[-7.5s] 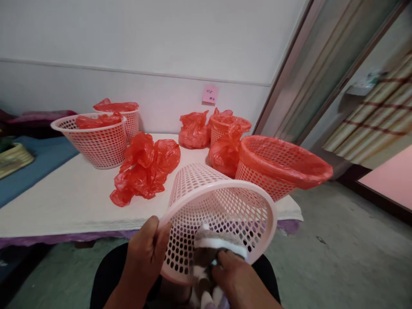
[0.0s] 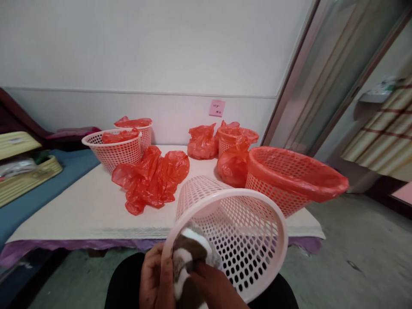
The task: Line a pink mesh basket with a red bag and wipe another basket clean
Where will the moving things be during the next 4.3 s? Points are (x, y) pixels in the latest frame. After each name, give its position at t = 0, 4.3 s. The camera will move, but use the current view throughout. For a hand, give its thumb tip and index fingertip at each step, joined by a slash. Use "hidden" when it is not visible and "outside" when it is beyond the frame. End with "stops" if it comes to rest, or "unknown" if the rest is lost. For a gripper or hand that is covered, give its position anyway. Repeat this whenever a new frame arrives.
pale pink mesh basket: (222, 233) (199, 184)
left hand: (168, 253)/(169, 258) (178, 183)/(178, 189)

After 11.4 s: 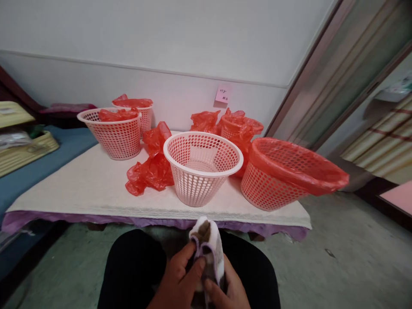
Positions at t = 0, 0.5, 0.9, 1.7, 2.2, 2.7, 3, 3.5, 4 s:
brown and white striped cloth: (207, 253) (203, 265) (205, 245) (206, 245) (200, 232) (201, 236) (197, 235) (200, 236) (197, 251)
left hand: (206, 256)/(208, 243) (183, 233)/(196, 234) (146, 224)/(153, 216) (158, 225)/(162, 217) (152, 225)/(159, 223) (169, 236)/(168, 233) (163, 234)/(160, 232) (161, 241)/(154, 245) (163, 255)/(162, 262)
right hand: (211, 277)/(203, 246) (221, 253)/(210, 238) (253, 244)/(244, 237) (254, 224)/(246, 215) (247, 217)/(243, 213) (238, 214)/(235, 214) (235, 214)/(233, 213) stops

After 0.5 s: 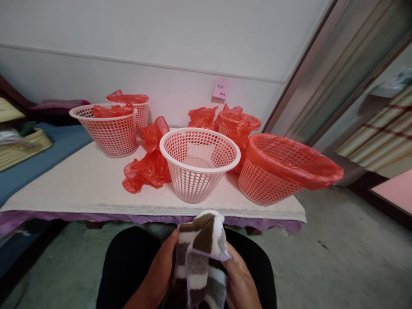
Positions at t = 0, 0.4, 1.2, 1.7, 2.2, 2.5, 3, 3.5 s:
brown and white striped cloth: (201, 260) (203, 240) (203, 241) (197, 228) (198, 232) (195, 231) (198, 232) (195, 247)
left hand: (181, 229)/(194, 230) (143, 221)/(150, 213) (155, 222)/(159, 214) (149, 222)/(156, 220) (167, 233)/(166, 230) (161, 230)/(158, 228) (159, 238)/(153, 241) (161, 252)/(160, 258)
right hand: (219, 248)/(208, 234) (250, 239)/(241, 232) (251, 219)/(244, 211) (245, 212)/(240, 209) (236, 210)/(232, 209) (233, 209)/(230, 209) stops

